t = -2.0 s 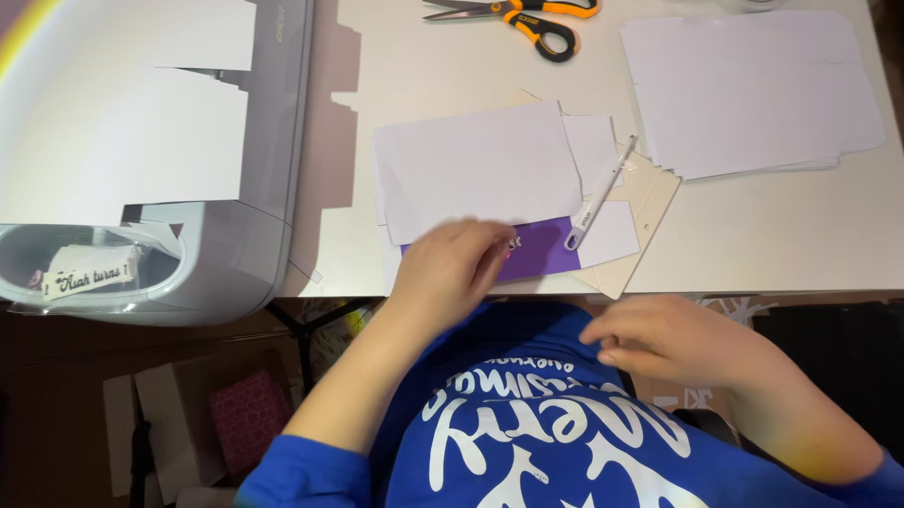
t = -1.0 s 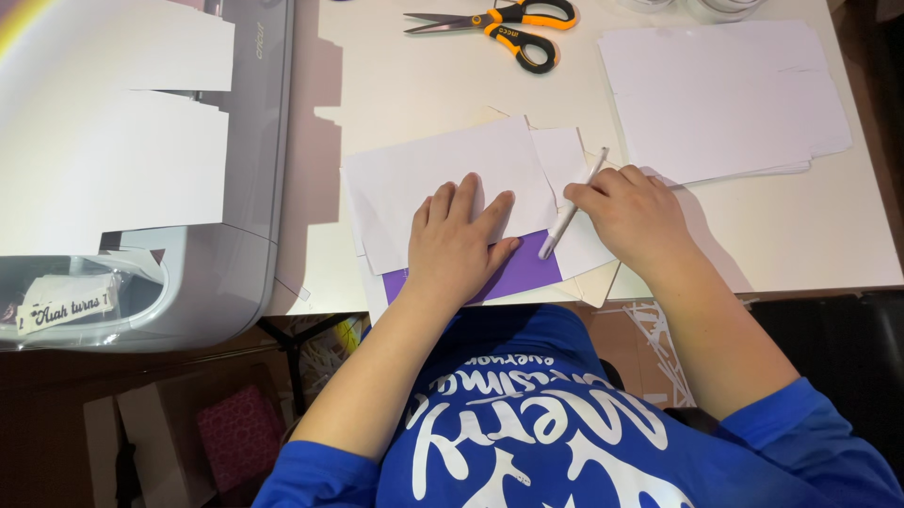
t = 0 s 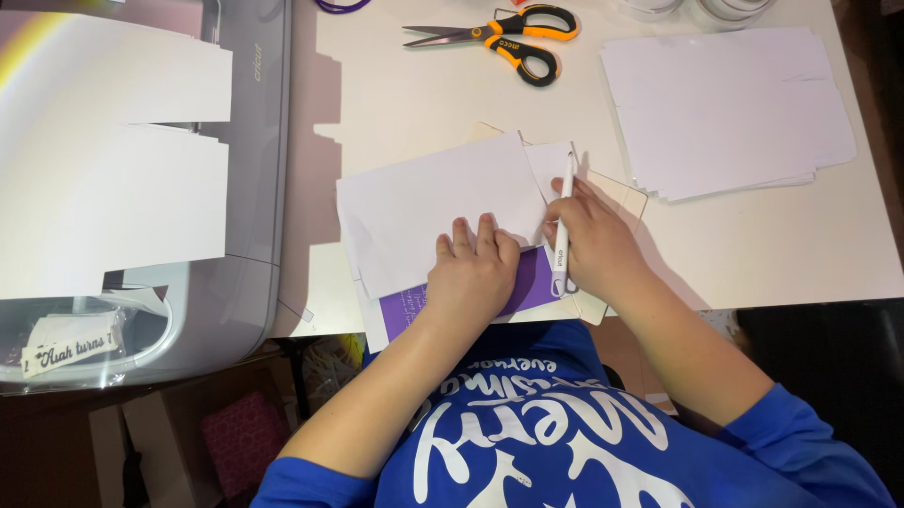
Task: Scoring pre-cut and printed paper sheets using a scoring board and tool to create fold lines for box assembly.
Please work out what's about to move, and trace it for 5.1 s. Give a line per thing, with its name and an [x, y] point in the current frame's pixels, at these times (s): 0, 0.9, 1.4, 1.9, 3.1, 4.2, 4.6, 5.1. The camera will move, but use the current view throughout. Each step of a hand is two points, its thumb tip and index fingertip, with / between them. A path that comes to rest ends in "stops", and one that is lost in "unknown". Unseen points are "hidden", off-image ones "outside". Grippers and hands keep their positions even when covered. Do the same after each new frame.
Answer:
white scoring stylus: [564, 226] [545, 156] [539, 158] [530, 148] [537, 142] [561, 159] [564, 197] [564, 199]
plain white card sheet: [442, 214] [396, 211] [388, 206] [384, 206] [387, 199] [394, 197] stops
purple and white printed box template: [487, 247] [456, 237] [444, 236] [441, 237] [450, 238] [451, 240] [454, 244] [457, 246]
cream scoring board: [538, 224] [505, 210] [494, 204] stops
left hand: [495, 250]/[497, 232] [476, 233]/[466, 195] [469, 239]/[459, 200] [465, 237]/[455, 201] [472, 235]/[460, 200] [473, 235]/[459, 200] [476, 236]/[459, 200] [481, 238]/[460, 201]
right hand: [543, 225]/[553, 219] [520, 162]/[537, 146] [510, 162]/[532, 149] [508, 153]/[523, 142] [510, 149]/[528, 140] [526, 201]/[546, 152] [543, 262]/[548, 201] [547, 262]/[547, 202]

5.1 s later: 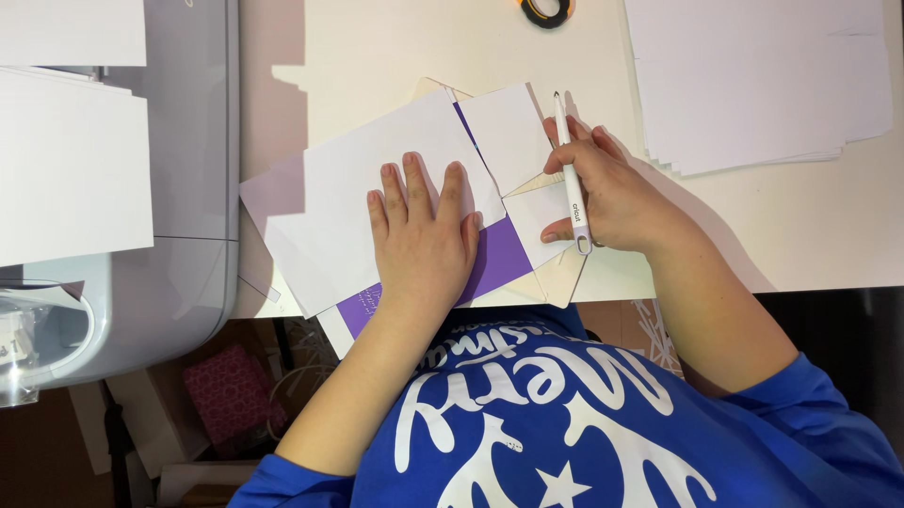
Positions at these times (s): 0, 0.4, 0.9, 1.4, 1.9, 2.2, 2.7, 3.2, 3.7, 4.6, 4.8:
white scoring stylus: [571, 175] [562, 134] [543, 125] [548, 114] [547, 114] [551, 114] [568, 159] [569, 158] [569, 159] [546, 131] [515, 139]
plain white card sheet: [374, 202] [374, 202] [374, 202] [374, 202] [374, 202] [374, 202] [374, 202] [374, 202] [374, 202] [374, 202] [372, 177]
purple and white printed box template: [446, 222] [447, 217] [446, 218] [446, 216] [447, 215] [446, 213] [442, 206] stops
left hand: [474, 216]/[451, 171] [473, 216]/[451, 171] [473, 217]/[451, 170] [473, 213]/[453, 163] [473, 213]/[453, 163] [476, 215]/[452, 162] [473, 206]/[449, 158] stops
right hand: [546, 244]/[551, 176] [512, 163]/[543, 124] [512, 131]/[530, 115] [527, 112]/[537, 111] [528, 112]/[538, 111] [527, 114]/[539, 108] [529, 205]/[549, 156] [532, 205]/[551, 157] [538, 208]/[551, 157] [506, 174]/[528, 127] [487, 167]/[503, 141]

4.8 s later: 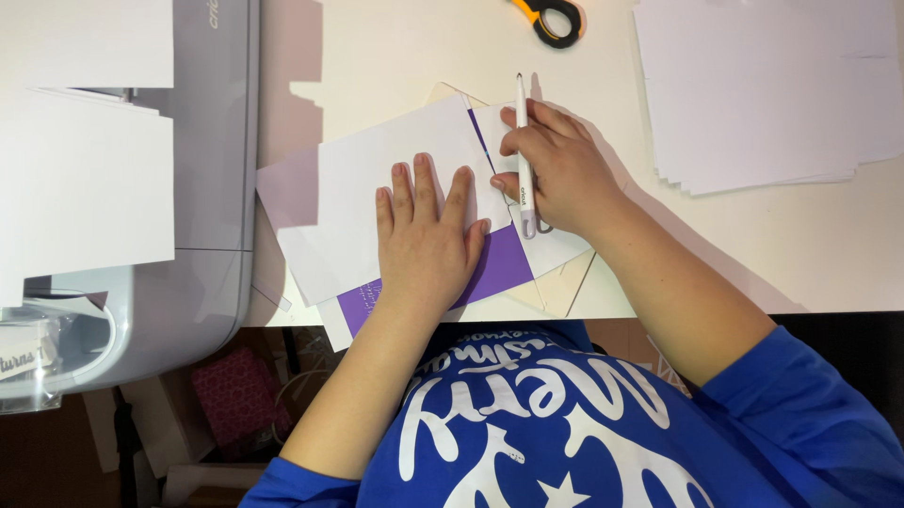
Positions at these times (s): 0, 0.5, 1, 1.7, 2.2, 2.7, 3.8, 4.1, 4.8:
white scoring stylus: [524, 157] [523, 160] [526, 161] [526, 158] [526, 159] [587, 147] [542, 117] [542, 115] [570, 181]
left hand: [483, 224]/[463, 169] [483, 222]/[463, 169] [501, 242]/[468, 173] [492, 237]/[472, 179] [492, 237]/[473, 179] [498, 246]/[474, 177] [482, 221]/[469, 183] [479, 203]/[455, 146] [481, 207]/[455, 149]
right hand: [496, 184]/[512, 158] [496, 181]/[513, 157] [505, 169]/[516, 156] [504, 177]/[516, 155] [502, 175]/[509, 136] [542, 168]/[562, 132] [498, 114]/[497, 114] [493, 115]/[487, 113] [516, 174]/[509, 171]

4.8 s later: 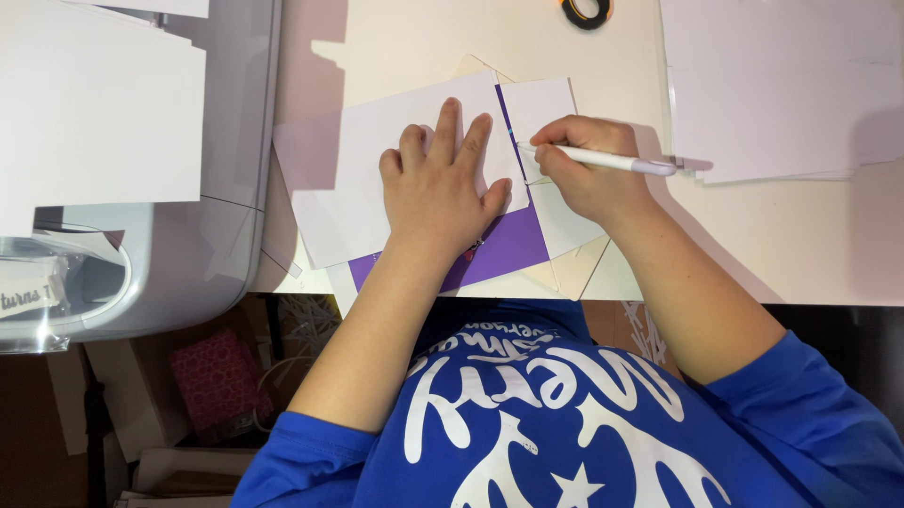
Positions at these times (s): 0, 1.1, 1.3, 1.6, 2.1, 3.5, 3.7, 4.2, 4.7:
white scoring stylus: [596, 158] [651, 269] [685, 225] [580, 115] [562, 108] [609, 244] [613, 242] [619, 249] [680, 210]
left hand: [505, 180]/[481, 120] [507, 182]/[483, 117] [504, 183]/[481, 118] [505, 184]/[481, 118] [503, 184]/[480, 120] [520, 280]/[504, 178] [494, 312]/[503, 189] [502, 275]/[504, 187] [504, 270]/[509, 186]
right hand: [542, 149]/[535, 146] [585, 274]/[576, 281] [599, 211]/[597, 206] [532, 107]/[527, 95] [519, 94]/[514, 90] [567, 252]/[574, 203] [569, 253]/[576, 205] [571, 234]/[581, 207] [641, 176]/[634, 158]

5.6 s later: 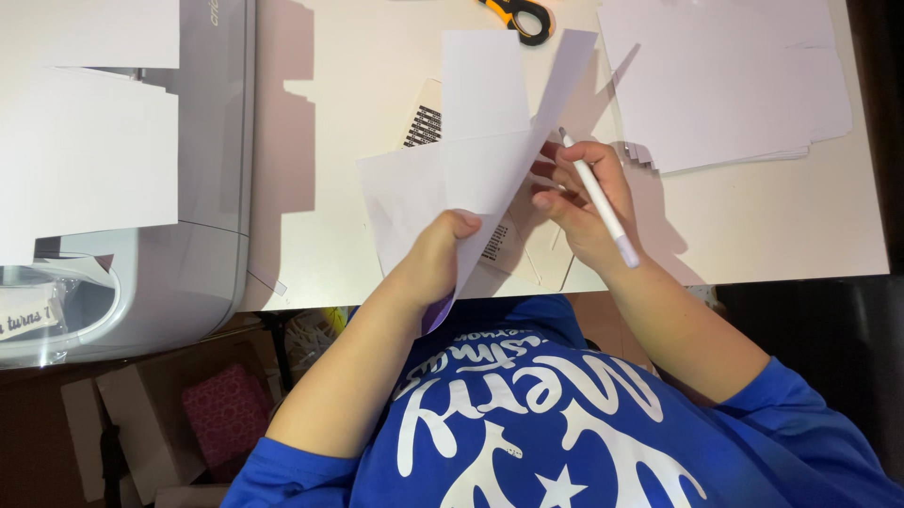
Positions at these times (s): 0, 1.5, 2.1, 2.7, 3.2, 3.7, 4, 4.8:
white scoring stylus: [599, 199] [630, 169] [542, 172] [566, 196] [542, 166] [548, 177] [531, 159] [531, 156]
plain white card sheet: [412, 212] [424, 210] [405, 212] [431, 211] [441, 220] [439, 220] [439, 220] [424, 218]
purple and white printed box template: [483, 169] [507, 195] [470, 179] [497, 187] [492, 181] [485, 177] [475, 168] [473, 168]
cream scoring board: [487, 190] [446, 192] [449, 196] [473, 197] stops
left hand: [478, 216]/[503, 222] [500, 230]/[493, 179] [480, 220]/[455, 170] [501, 227]/[489, 177] [515, 231]/[484, 170] [507, 229]/[466, 167] [505, 226]/[454, 167] [489, 218]/[442, 160]
right hand: [538, 195]/[566, 158] [583, 164]/[603, 136] [515, 166]/[543, 131] [545, 173]/[562, 161] [537, 151]/[556, 135] [537, 166]/[557, 144] [525, 139]/[543, 122] [528, 136]/[540, 122]

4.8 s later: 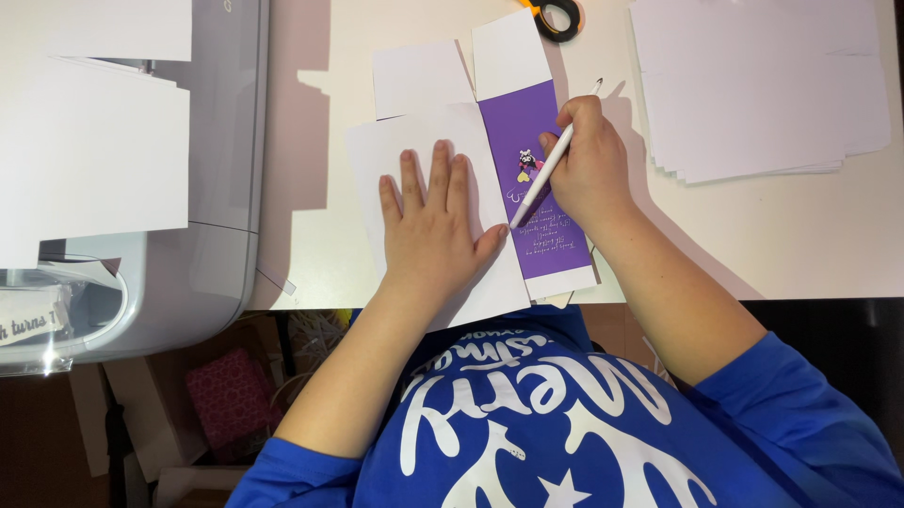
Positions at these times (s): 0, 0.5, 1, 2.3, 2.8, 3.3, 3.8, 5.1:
white scoring stylus: [552, 159] [552, 159] [550, 158] [547, 122] stops
left hand: [506, 224]/[459, 160] [502, 221]/[478, 160] stops
right hand: [550, 137]/[564, 125] [550, 135]/[562, 125] [550, 134]/[562, 123] [536, 106]/[563, 94] stops

